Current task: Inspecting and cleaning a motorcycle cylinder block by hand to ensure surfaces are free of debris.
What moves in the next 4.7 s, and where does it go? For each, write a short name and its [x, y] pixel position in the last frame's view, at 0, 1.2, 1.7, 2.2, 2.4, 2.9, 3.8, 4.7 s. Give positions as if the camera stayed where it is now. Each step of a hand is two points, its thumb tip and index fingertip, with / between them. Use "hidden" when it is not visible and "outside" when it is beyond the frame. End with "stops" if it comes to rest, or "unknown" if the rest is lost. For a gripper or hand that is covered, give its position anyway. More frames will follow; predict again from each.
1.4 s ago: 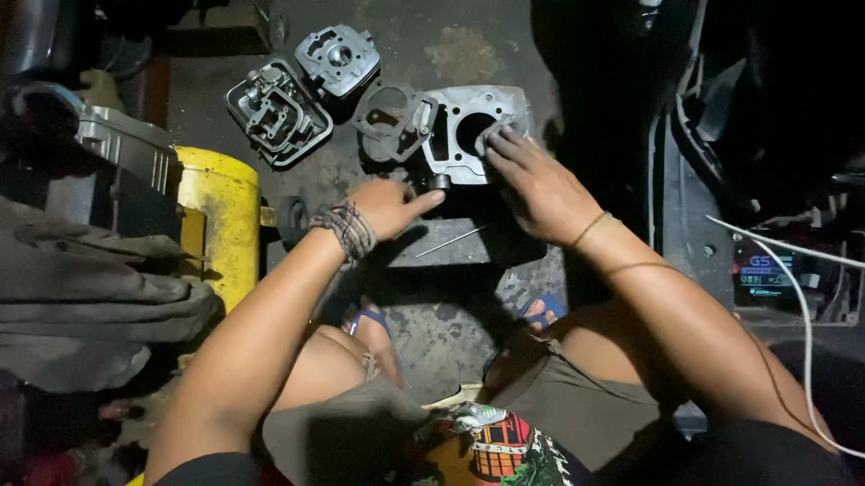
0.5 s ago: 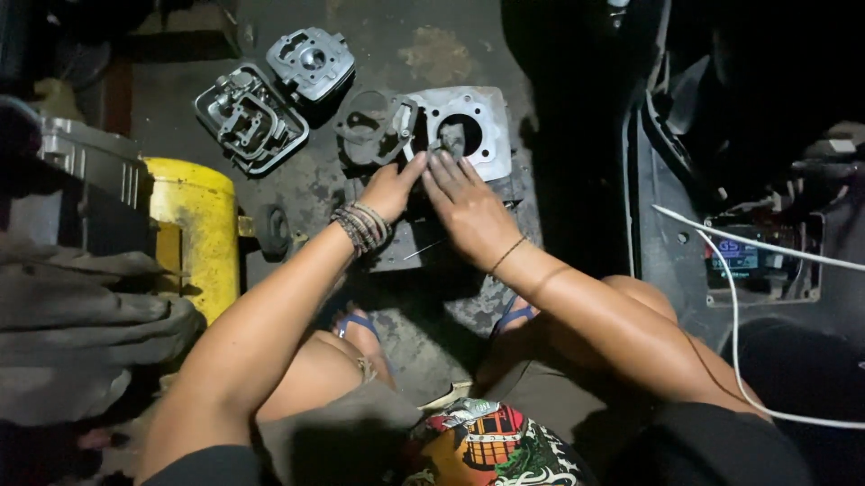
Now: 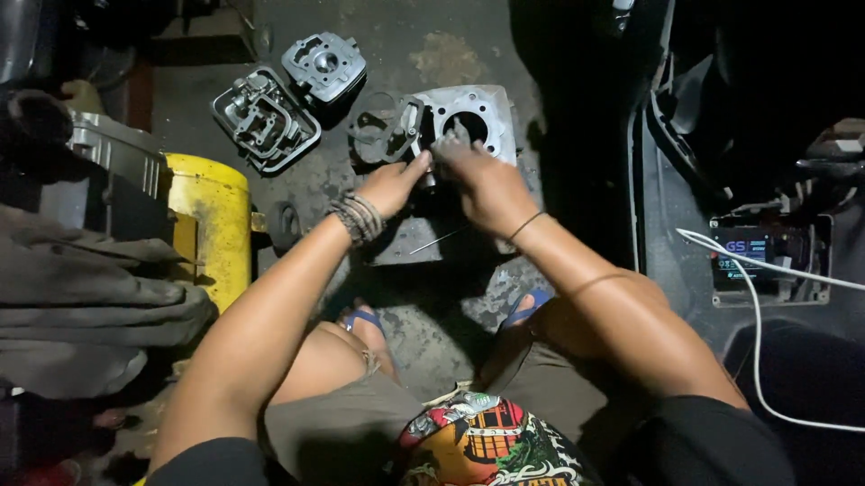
left hand: [437, 151]/[406, 171] [450, 160]/[444, 163] [447, 170]/[446, 168] [474, 157]/[479, 156] [476, 155]/[477, 158] [484, 144]/[486, 147] [467, 162]/[464, 161] [449, 174]/[449, 170]
right hand: [461, 182]/[440, 153] [501, 133]/[499, 121] [498, 105]/[498, 105] [494, 116]/[495, 124] [492, 118]/[491, 127] [495, 118]/[496, 121] [492, 119]/[492, 128] [491, 121]/[489, 134]

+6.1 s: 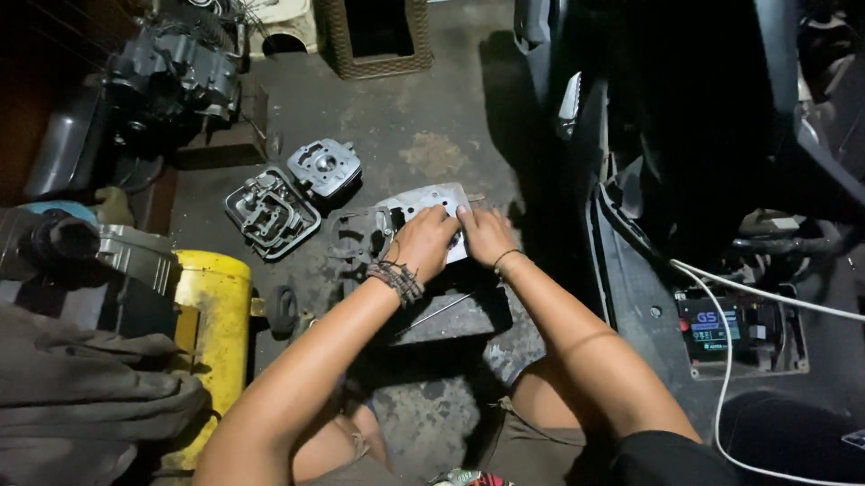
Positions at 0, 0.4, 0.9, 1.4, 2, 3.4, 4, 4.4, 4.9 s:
left hand: [446, 235]/[447, 232] [455, 228]/[460, 220] [457, 228]/[456, 227] [442, 236]/[443, 231] [455, 234]/[454, 228] [427, 253]/[429, 248] [426, 250]/[426, 249] [440, 240]/[440, 236] [447, 231]/[446, 232]

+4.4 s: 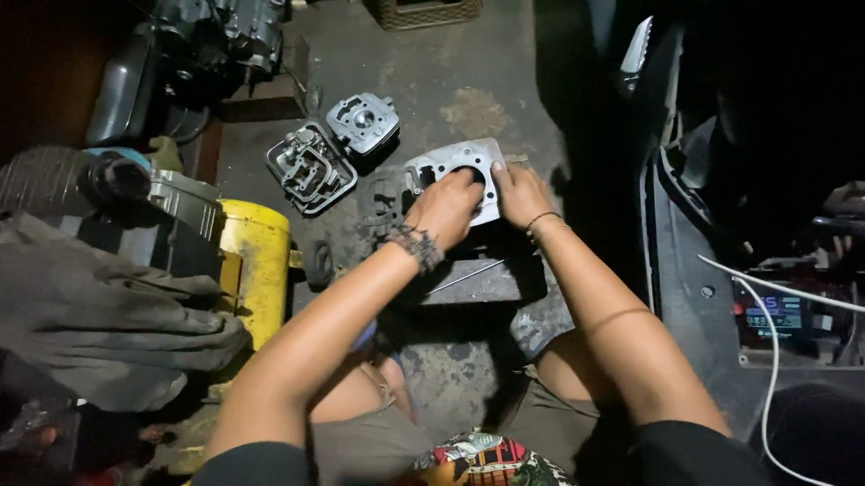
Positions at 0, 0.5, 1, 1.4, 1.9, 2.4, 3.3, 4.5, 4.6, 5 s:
left hand: [473, 203]/[473, 199] [480, 194]/[479, 195] [487, 190]/[492, 176] [482, 199]/[480, 191] [483, 194]/[482, 194] [469, 202]/[470, 202] [467, 205]/[460, 212] [457, 206]/[455, 212] [459, 193]/[458, 200] [448, 199]/[444, 206]

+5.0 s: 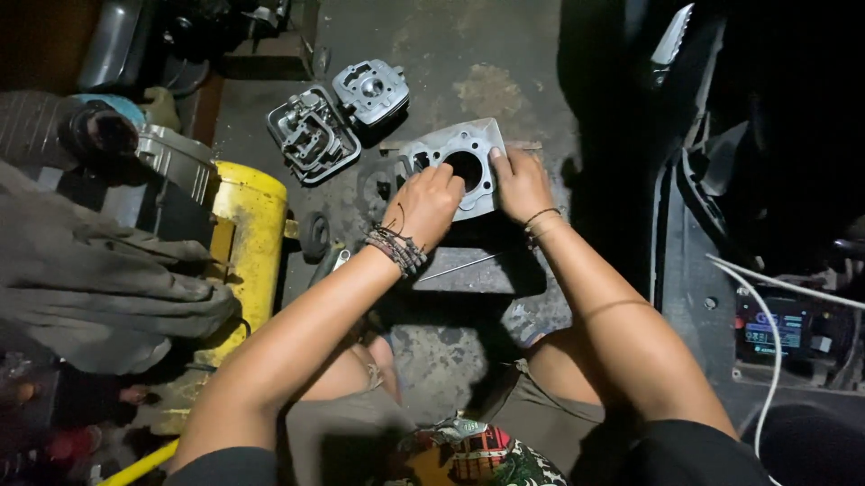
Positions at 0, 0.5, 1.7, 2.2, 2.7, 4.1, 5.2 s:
left hand: [454, 183]/[449, 191] [444, 190]/[438, 200] [455, 193]/[455, 196] [469, 192]/[466, 192] [458, 194]/[454, 195] [513, 161]/[506, 169] [473, 196]/[476, 193]
right hand: [496, 151]/[495, 162] [502, 149]/[501, 165] [502, 146]/[501, 165] [499, 151]/[501, 165] [500, 151]/[501, 170] [519, 150]/[507, 167] [518, 148]/[512, 162]

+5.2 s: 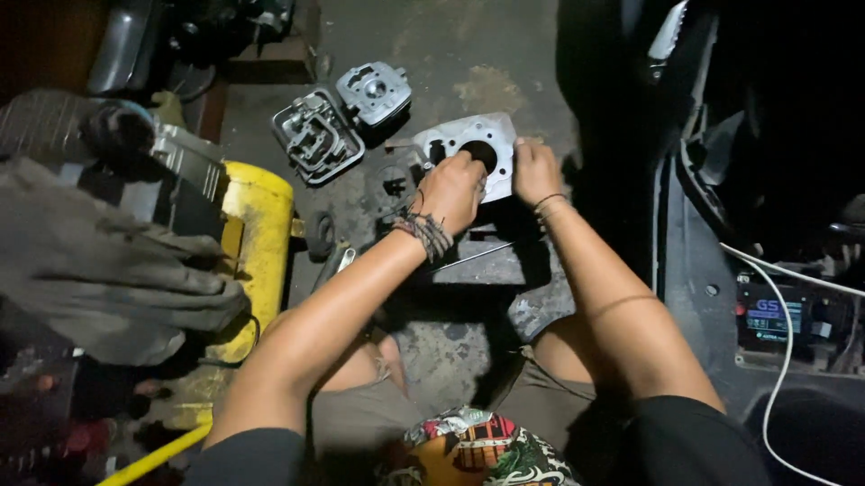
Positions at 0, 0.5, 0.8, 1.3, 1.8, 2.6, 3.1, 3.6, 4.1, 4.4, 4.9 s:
silver cylinder block: [473, 159] [472, 159] [472, 159] [472, 159] [472, 159] [487, 150] [486, 151] [487, 153] [491, 153] stops
small grey cleaning rag: hidden [441, 200] [478, 195] [520, 174] [486, 156] [457, 156] [459, 152] [455, 155] [457, 145] [456, 132] [459, 134]
flat grey cylinder gasket: [396, 184] [396, 184] [396, 184] [396, 184] [400, 180] [414, 183] stops
left hand: [475, 183]/[479, 180] [436, 181]/[440, 158] [452, 211]/[460, 185] [443, 236]/[426, 235] [425, 193]/[416, 187] [447, 115]/[450, 126] [447, 112]/[445, 144] [452, 111]/[437, 149] stops
right hand: [519, 137]/[513, 152] [479, 183]/[482, 149] [493, 195]/[484, 170] [546, 153]/[552, 150] [491, 174]/[498, 152] [447, 209]/[458, 159] [435, 216]/[463, 166] [428, 221]/[459, 170] [429, 210]/[461, 164] [429, 194]/[459, 142] [431, 186]/[462, 136]

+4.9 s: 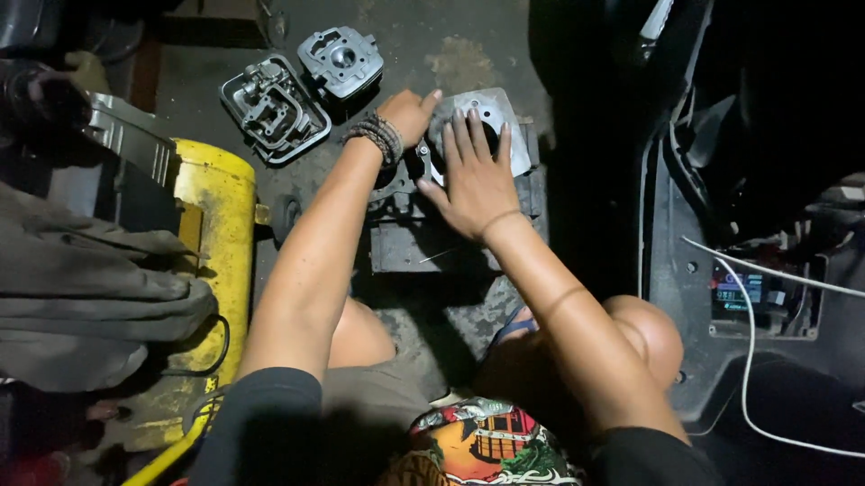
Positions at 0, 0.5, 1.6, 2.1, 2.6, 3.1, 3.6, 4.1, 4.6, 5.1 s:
small grey cleaning rag: [451, 123] [513, 147] [464, 156] [481, 164] hidden hidden hidden hidden hidden hidden
right hand: [422, 181]/[452, 125] [532, 165]/[538, 150] [432, 208]/[449, 152] [439, 221]/[454, 163] [478, 200]/[496, 142] [456, 234]/[464, 166] [443, 238]/[463, 162] [452, 246]/[479, 167] [460, 246]/[490, 168] [464, 249]/[495, 171]

